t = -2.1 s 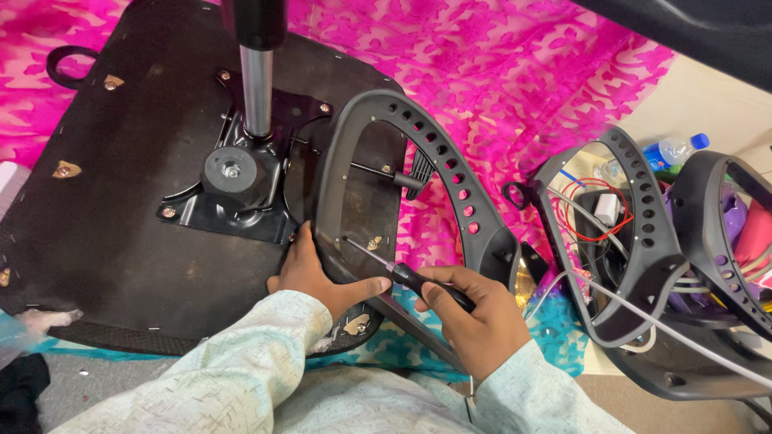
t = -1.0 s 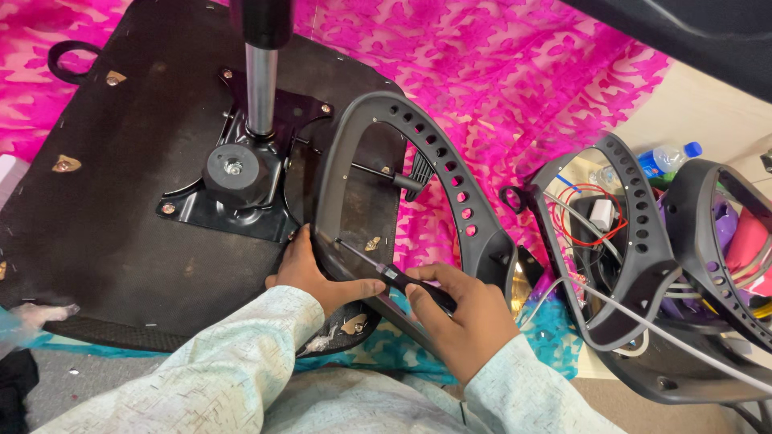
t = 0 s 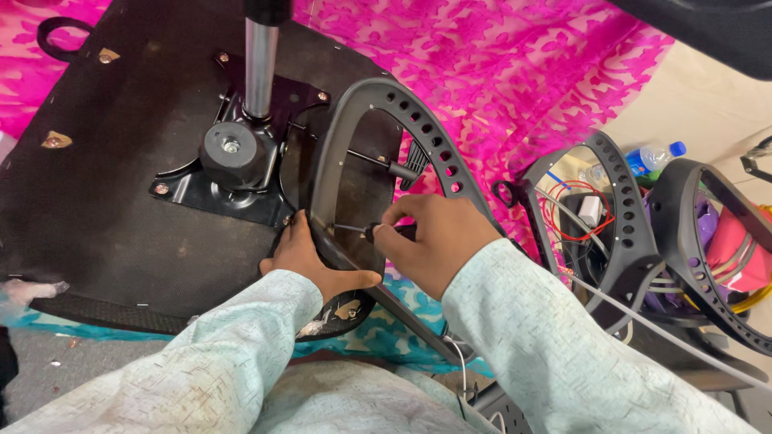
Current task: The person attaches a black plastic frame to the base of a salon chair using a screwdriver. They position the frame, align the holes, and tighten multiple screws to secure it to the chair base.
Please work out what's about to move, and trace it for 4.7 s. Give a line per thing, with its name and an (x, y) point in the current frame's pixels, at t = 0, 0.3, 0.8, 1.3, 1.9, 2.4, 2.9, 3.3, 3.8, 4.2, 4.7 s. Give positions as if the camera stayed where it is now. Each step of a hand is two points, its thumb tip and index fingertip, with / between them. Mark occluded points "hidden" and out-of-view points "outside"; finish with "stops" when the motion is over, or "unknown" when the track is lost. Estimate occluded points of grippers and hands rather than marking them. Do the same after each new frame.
left hand: (374, 286)/(295, 212) (375, 287)/(293, 210) (373, 285)/(292, 208) (372, 283)/(294, 210) (374, 282)/(293, 211) (373, 285)/(293, 210) (366, 273)/(295, 213) (357, 259)/(294, 213) (323, 189)/(311, 216) (326, 195)/(316, 211) (325, 202)/(317, 214)
right hand: (383, 240)/(398, 241) (383, 240)/(375, 222) (397, 223)/(405, 230) (397, 253)/(402, 230) (402, 245)/(395, 227) (399, 251)/(388, 224) (394, 252)/(384, 222) (397, 260)/(404, 237) (402, 258)/(393, 226) (400, 250)/(384, 222) (410, 249)/(385, 216)

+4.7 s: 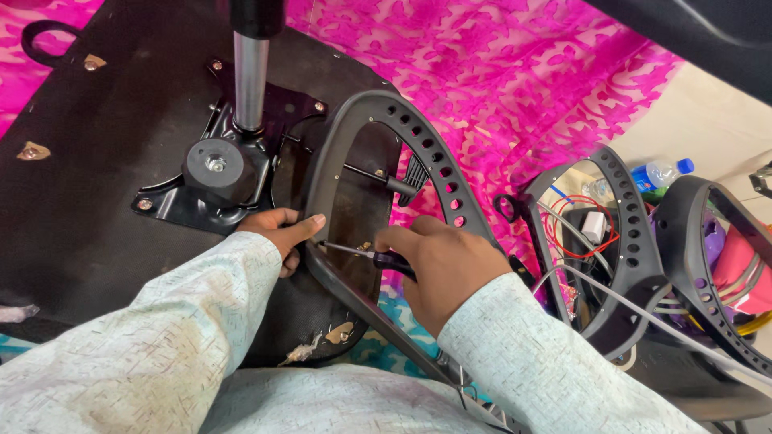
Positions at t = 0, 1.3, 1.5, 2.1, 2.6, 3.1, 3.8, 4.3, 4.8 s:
black-handled screwdriver: (381, 259) (390, 271) (388, 270) (387, 272) (384, 284) (387, 283) (386, 285) (390, 286) (384, 291)
right hand: (408, 276)/(382, 241) (401, 289)/(411, 273) (398, 286)/(404, 267) (398, 286)/(407, 275) (399, 287)/(392, 305) (405, 290)/(394, 299) (404, 290)/(392, 301) (419, 290)/(401, 305) (403, 295)/(399, 326)

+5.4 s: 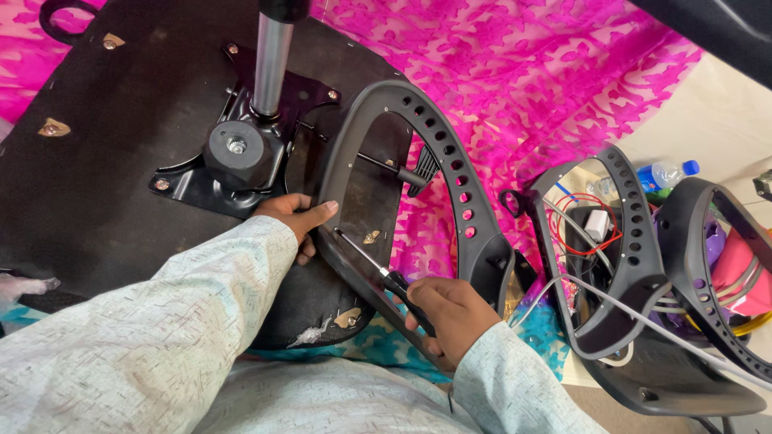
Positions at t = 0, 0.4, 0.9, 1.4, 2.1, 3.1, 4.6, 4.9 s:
black-handled screwdriver: (393, 281) (392, 279) (395, 273) (391, 265) (395, 258) (390, 254) (387, 251) (394, 252)
right hand: (416, 292)/(402, 311) (415, 287)/(402, 307) (418, 288)/(406, 266) (409, 281)/(415, 275) (414, 289)/(411, 249) (407, 279)/(402, 238) (392, 251)/(419, 233) (410, 271)/(415, 242)

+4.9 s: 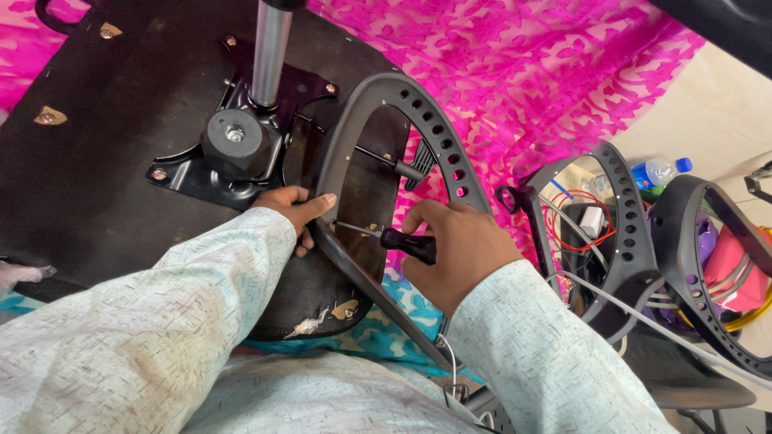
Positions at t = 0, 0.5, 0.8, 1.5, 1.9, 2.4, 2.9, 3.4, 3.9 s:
black-handled screwdriver: (391, 239) (385, 252) (388, 252) (390, 256) (393, 263) (392, 269) (392, 276) (383, 283) (384, 278)
right hand: (407, 257)/(412, 229) (392, 272)/(412, 259) (406, 255)/(416, 280) (405, 259)/(416, 278) (402, 269)/(401, 291) (397, 270)/(392, 285) (411, 279)/(389, 296) (398, 291)/(381, 307) (400, 288)/(381, 304)

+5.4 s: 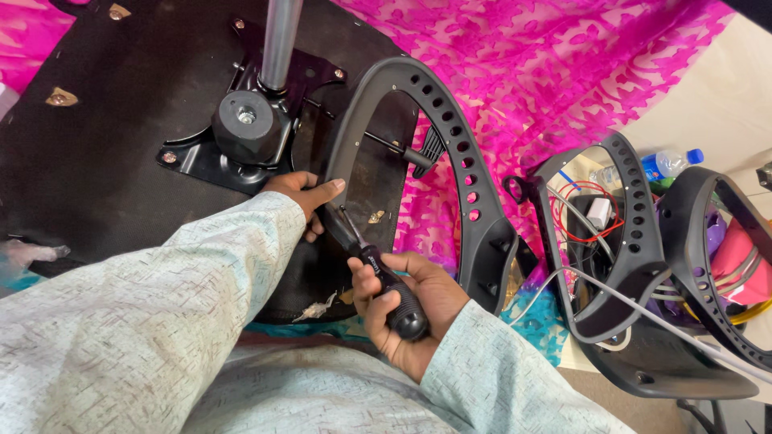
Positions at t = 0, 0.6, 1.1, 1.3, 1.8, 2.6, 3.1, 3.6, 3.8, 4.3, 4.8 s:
black-handled screwdriver: (374, 260) (372, 262) (380, 280) (380, 285) (379, 270) (387, 278) (419, 235) (378, 191) (374, 189) (368, 184) (389, 197)
right hand: (387, 256)/(361, 267) (382, 251)/(361, 262) (391, 276)/(360, 285) (391, 280)/(362, 287) (397, 267)/(366, 274) (405, 273)/(376, 287) (384, 233)/(384, 247) (351, 206)/(355, 214) (351, 210)/(360, 220) (344, 207)/(358, 213) (367, 209)/(369, 214)

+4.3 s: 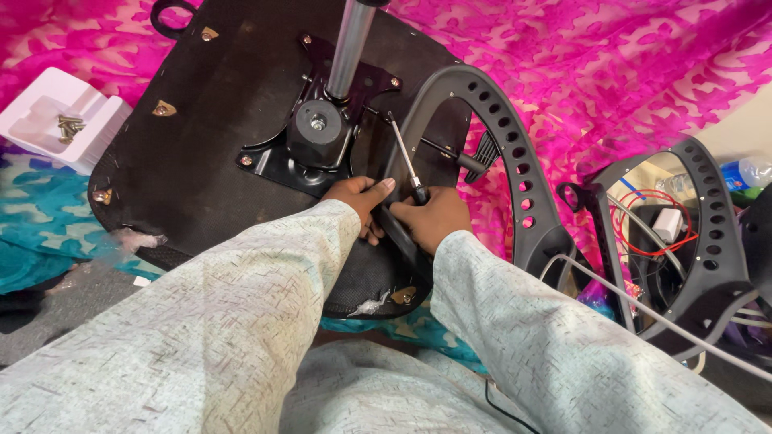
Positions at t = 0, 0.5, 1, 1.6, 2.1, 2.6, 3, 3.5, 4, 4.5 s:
black-handled screwdriver: (417, 188) (438, 201) (429, 202) (443, 185) (460, 216) (457, 239) (456, 237) (451, 233) (469, 230) (463, 232)
left hand: (393, 182)/(388, 197) (394, 181)/(386, 194) (395, 182)/(387, 196) (393, 181)/(387, 195) (403, 183)/(379, 188) (416, 145)/(384, 142) (416, 151)/(396, 166) (419, 146)/(411, 162) (440, 114)/(412, 131) (406, 125)/(396, 157)
right hand: (395, 209)/(408, 215) (416, 212)/(417, 217) (398, 215)/(403, 223) (420, 190)/(413, 194) (441, 224)/(432, 224) (443, 256)/(433, 242) (447, 244)/(436, 239) (455, 250)/(443, 235) (468, 246)/(457, 229) (463, 245)/(452, 230)

